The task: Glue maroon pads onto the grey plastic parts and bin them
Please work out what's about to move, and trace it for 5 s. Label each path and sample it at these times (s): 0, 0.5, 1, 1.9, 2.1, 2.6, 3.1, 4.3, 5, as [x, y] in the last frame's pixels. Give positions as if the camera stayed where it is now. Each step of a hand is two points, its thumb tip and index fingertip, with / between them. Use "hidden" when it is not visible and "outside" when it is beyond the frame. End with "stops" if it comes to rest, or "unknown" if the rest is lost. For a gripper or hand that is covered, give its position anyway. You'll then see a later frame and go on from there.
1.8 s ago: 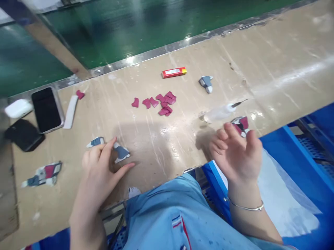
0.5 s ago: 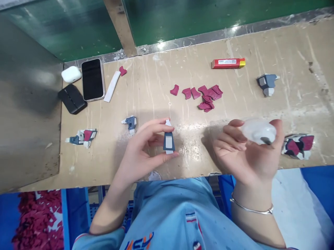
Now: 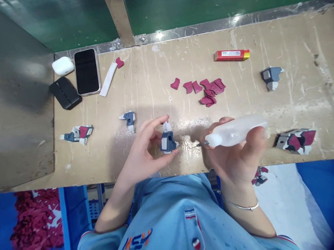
clear glue bottle with needle tip: [236, 132] [216, 140] [214, 147] [222, 150] [218, 148] [242, 136] [287, 110] stops
grey and white plastic part: [168, 140] [169, 140] [169, 140] [170, 140] [170, 141] [169, 142] [168, 143] [170, 147] [170, 146]
grey and white plastic part: hidden hidden hidden hidden hidden hidden outside outside [146, 37]
left hand: [176, 149]/[170, 118] [175, 148]/[170, 123] [174, 149]/[171, 123] [174, 149]/[170, 123] [174, 150]/[171, 124] [173, 149]/[170, 126] [172, 147]/[169, 128] [171, 155]/[175, 131] [171, 159]/[177, 130]
right hand: [263, 127]/[219, 126] [209, 146]/[206, 130] [201, 156]/[200, 135] [210, 160]/[208, 134] [202, 158]/[203, 134] [257, 134]/[228, 127] [249, 109]/[225, 109] [193, 18]/[195, 22] [147, 51]/[157, 48]

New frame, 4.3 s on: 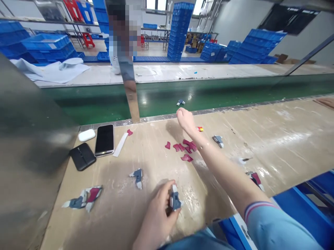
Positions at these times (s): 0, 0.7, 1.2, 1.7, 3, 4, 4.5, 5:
grey and white plastic part: [175, 199] [176, 198] [177, 195] [179, 191] [178, 195] [173, 192] stops
grey and white plastic part: [181, 103] [152, 121] [148, 150] stops
maroon pad: hidden hidden hidden [179, 193] [180, 195] [173, 194] stops
right hand: [174, 114]/[175, 115] [150, 125]/[155, 123] [161, 164]/[164, 164] [181, 195]/[177, 193] [184, 202]/[182, 202] [180, 201]/[176, 199] [179, 201]/[173, 198] [181, 201]/[176, 198]

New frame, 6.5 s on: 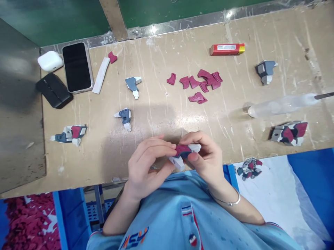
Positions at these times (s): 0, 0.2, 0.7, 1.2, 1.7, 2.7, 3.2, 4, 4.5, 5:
grey and white plastic part: [183, 153] [184, 157] [183, 161] [184, 159] [187, 157] [185, 160] [199, 156] [299, 141] hidden hidden
grey and white plastic part: [266, 71] [266, 71] [266, 71] [266, 71] [266, 71] [266, 71] [266, 71] [266, 71] [266, 71] [270, 57]
bunch of grey parts with maroon pads: [289, 133] [289, 133] [289, 133] [289, 133] [289, 133] [289, 133] [289, 133] [296, 145] [264, 168] [264, 168]
maroon pad: [183, 149] [181, 151] [176, 156] [183, 153] [181, 153] [178, 154] [196, 150] hidden hidden hidden
left hand: [177, 156]/[177, 156] [179, 160]/[177, 157] [190, 176]/[173, 155] [188, 169]/[155, 156] [194, 167]/[153, 158] [185, 161]/[156, 156] [186, 158]/[170, 146] [151, 123]/[141, 106] [148, 122]/[145, 112] [121, 138]/[124, 128]
right hand: [186, 158]/[181, 147] [183, 171]/[179, 154] [185, 177]/[179, 159] [181, 173]/[195, 148] [186, 161]/[209, 156] [185, 167]/[212, 165] [206, 164]/[230, 162] [296, 143]/[305, 135] [319, 161]/[318, 158] [258, 61]/[269, 60]

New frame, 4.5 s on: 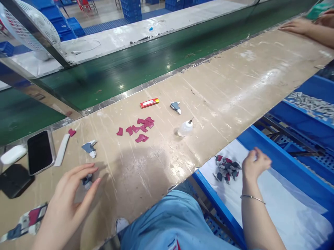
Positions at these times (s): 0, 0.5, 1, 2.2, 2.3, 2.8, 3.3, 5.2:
grey and white plastic part: [175, 107] [172, 104] [200, 132] [174, 169] [159, 178] [147, 187] [145, 189] [144, 195]
left hand: [97, 180]/[97, 171] [84, 202]/[86, 190] [94, 189]/[99, 179] [134, 184]/[136, 159] [162, 207]/[166, 172] [155, 199]/[155, 181] [156, 200]/[155, 186] [167, 208]/[156, 185]
right hand: [251, 147]/[252, 144] [168, 106]/[175, 103] [207, 117]/[196, 126] [173, 148]/[173, 147] [153, 154]/[157, 152] [140, 158]/[148, 159] [137, 162]/[146, 160] unknown

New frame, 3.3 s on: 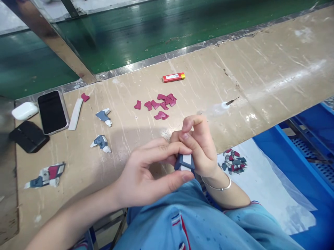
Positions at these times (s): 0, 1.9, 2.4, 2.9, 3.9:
grey and white plastic part: [104, 116] [104, 116] [104, 116] [104, 116] [106, 123]
grey and white plastic part: [185, 162] [175, 169] [171, 162] [167, 155] [216, 141]
left hand: [197, 176]/[196, 161] [205, 185]/[194, 161] [210, 185]/[180, 141] [205, 190]/[180, 140] [109, 121]/[107, 117]

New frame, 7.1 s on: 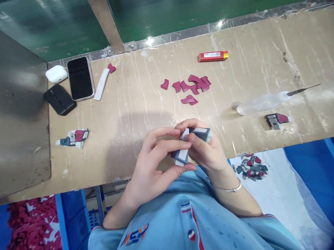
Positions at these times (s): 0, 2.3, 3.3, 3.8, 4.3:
clear glue bottle with needle tip: [262, 103] hidden hidden [217, 145] hidden
grey and white plastic part: [182, 151] [160, 143] stops
grey and white plastic part: [200, 134] [187, 126] stops
left hand: [194, 165]/[190, 149] [168, 152]/[159, 128] [165, 151]/[162, 127] stops

